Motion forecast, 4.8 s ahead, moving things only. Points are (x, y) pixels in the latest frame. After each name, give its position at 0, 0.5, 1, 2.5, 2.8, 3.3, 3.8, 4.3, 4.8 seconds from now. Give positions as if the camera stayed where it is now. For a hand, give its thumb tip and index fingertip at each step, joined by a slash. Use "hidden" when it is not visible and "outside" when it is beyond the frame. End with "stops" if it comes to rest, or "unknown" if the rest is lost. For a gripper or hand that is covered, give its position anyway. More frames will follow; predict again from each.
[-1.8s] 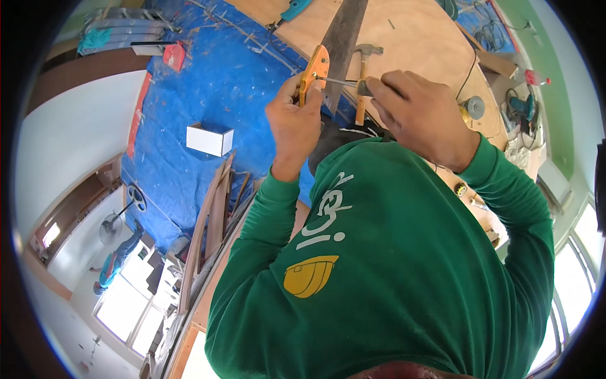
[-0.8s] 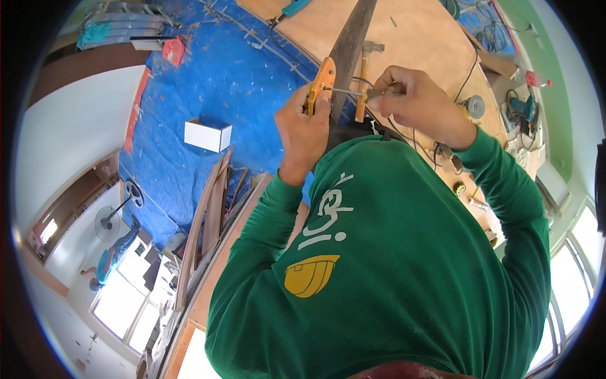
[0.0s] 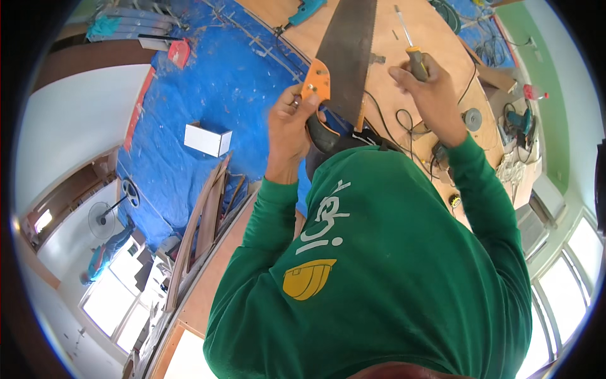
hand saw with orange and black handle: (341, 62) (360, 72) (355, 76) (362, 80) (358, 74) (354, 72) (356, 72) (361, 72) (366, 79)
screwdriver with black and yellow handle: (414, 53) (397, 73) (387, 114) (390, 114) (387, 105) (383, 99) (386, 101) (389, 102) (390, 108)
left hand: (314, 95)/(313, 85) (337, 106)/(340, 95) (339, 104)/(338, 94) (344, 105)/(344, 91) (340, 101)/(340, 86) (337, 100)/(336, 86) (342, 98)/(340, 84) (344, 100)/(341, 87) (346, 106)/(344, 98)
right hand: (389, 71)/(395, 64) (383, 87)/(397, 86) (396, 128)/(396, 113) (398, 119)/(401, 113) (392, 115)/(403, 103) (390, 105)/(397, 98) (397, 110)/(398, 95) (397, 111)/(400, 95) (402, 125)/(403, 108)

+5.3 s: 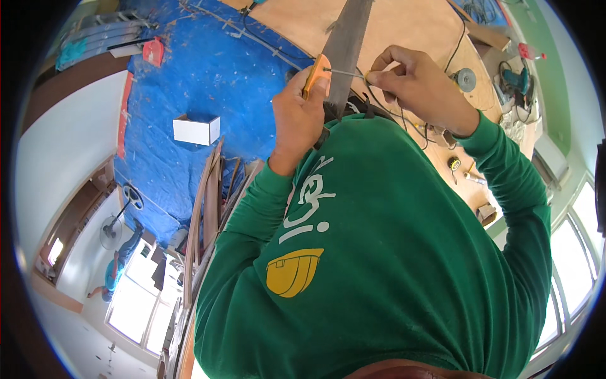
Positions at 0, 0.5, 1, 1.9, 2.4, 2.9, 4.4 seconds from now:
hand saw with orange and black handle: (342, 51) (356, 48) (341, 50) (340, 45) (316, 34) (304, 34) (338, 43)
screwdriver with black and yellow handle: (368, 78) (376, 74) (372, 78) (370, 77) (433, 24) (410, 76) (390, 47)
left hand: (324, 77)/(320, 67) (335, 84)/(332, 68) (328, 83)/(326, 65) (327, 80)/(322, 60) (285, 63)/(288, 49) (276, 66)/(280, 52) (308, 71)/(306, 59)
right hand: (376, 83)/(380, 80) (397, 99)/(387, 74) (378, 85)/(378, 76) (380, 90)/(370, 69) (436, 31)/(432, 23) (413, 85)/(411, 73) (387, 59)/(396, 51)

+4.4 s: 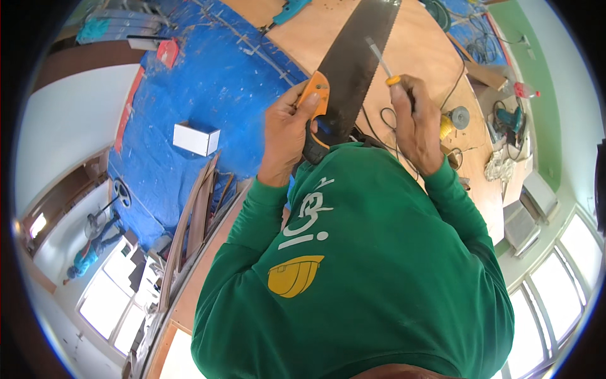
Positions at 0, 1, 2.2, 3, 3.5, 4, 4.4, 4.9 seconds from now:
hand saw with orange and black handle: (347, 72) (343, 63) (343, 65) (335, 63) (338, 70) (350, 77) (362, 74) (360, 61)
screwdriver with black and yellow handle: (393, 81) (359, 100) (362, 98) (350, 101) (347, 108) (356, 112) (363, 114) (428, 110)
left hand: (317, 95)/(316, 83) (317, 95)/(315, 85) (323, 92)/(321, 81) (314, 91)/(314, 81) (294, 82)/(311, 91) (321, 94)/(324, 90) (332, 93)/(335, 88) (326, 91)/(328, 82)
right hand: (389, 91)/(397, 84) (380, 130)/(373, 108) (379, 123)/(372, 98) (359, 110)/(361, 102) (357, 124)/(355, 102) (378, 137)/(362, 110) (375, 137)/(370, 115) (414, 118)/(412, 118)

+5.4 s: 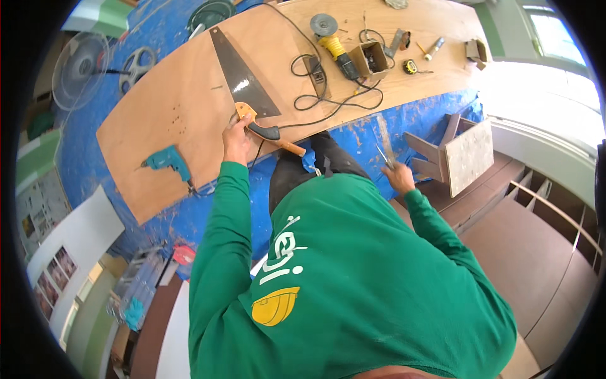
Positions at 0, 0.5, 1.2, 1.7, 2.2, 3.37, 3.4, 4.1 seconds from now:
hand saw with orange and black handle: (244, 87) (253, 77) stops
screwdriver with black and yellow handle: (390, 165) (400, 130) (408, 87) (395, 73) (395, 73) (396, 68) stops
small dark metal bits: hidden hidden hidden (349, 26) (349, 26) hidden hidden (397, 109)
left hand: (247, 115)/(247, 110) (255, 99)/(256, 100) (392, 109)/(400, 109) (510, 61)/(520, 73) (485, 29)/(498, 46) (343, 45)/(342, 42) (342, 46)/(342, 43) (385, 109)/(392, 107)
right hand: (382, 168)/(389, 170) (381, 221)/(384, 225) (406, 95)/(409, 91) (391, 79)/(396, 80) (393, 78)/(401, 79) (400, 54)/(398, 56) (406, 61)/(403, 62) (398, 106)/(393, 102)

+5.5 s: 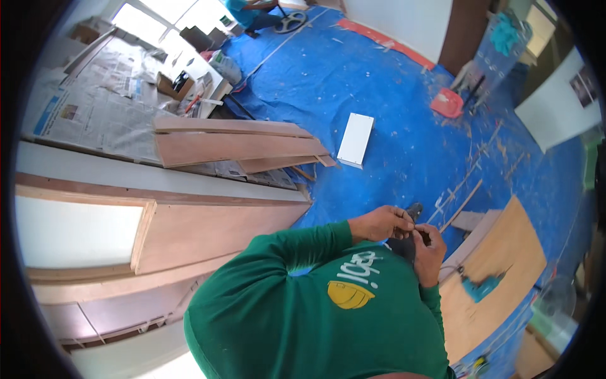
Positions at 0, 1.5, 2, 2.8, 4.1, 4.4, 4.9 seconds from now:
small dark metal bits: (414, 230) (394, 13) (354, 0) outside (209, 11) (203, 12) (199, 11)
left hand: (409, 225)/(410, 226) (390, 23)/(390, 24) (352, 6)/(353, 7) (280, 3)/(282, 3) (210, 15)/(211, 15) (203, 15)/(204, 15) (198, 14)/(199, 13)
right hand: (417, 231)/(418, 227) (394, 12)/(393, 12) outside/(353, 0) outside (209, 10)/(208, 10) (202, 11)/(203, 11) (199, 10)/(199, 10)

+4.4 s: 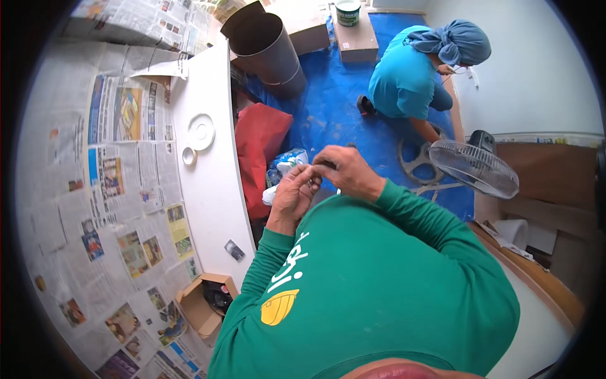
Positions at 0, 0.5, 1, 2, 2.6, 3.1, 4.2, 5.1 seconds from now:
small dark metal bits: (317, 167) (308, 65) (309, 9) hidden hidden hidden hidden hidden
green and white paint can: (347, 12) (347, 12) (347, 12) (344, 9) (346, 11) (387, 19) (407, 49) (407, 49)
wooden toolbox with hinged lid: (355, 36) (355, 36) (355, 36) (355, 36) (355, 36) (355, 36) (347, 33) (325, 19)
left hand: (308, 170)/(312, 168) (299, 66)/(304, 64) (309, 4)/(315, 7) (327, 32)/(324, 36) (327, 38)/(323, 39) (327, 39)/(324, 42) stops
right hand: (317, 171)/(318, 163) (311, 63)/(312, 61) outside (356, 2)/(362, 2) (343, 4)/(346, 7) (382, 9)/(387, 18) (362, 44)/(375, 51) (341, 35)/(342, 39)

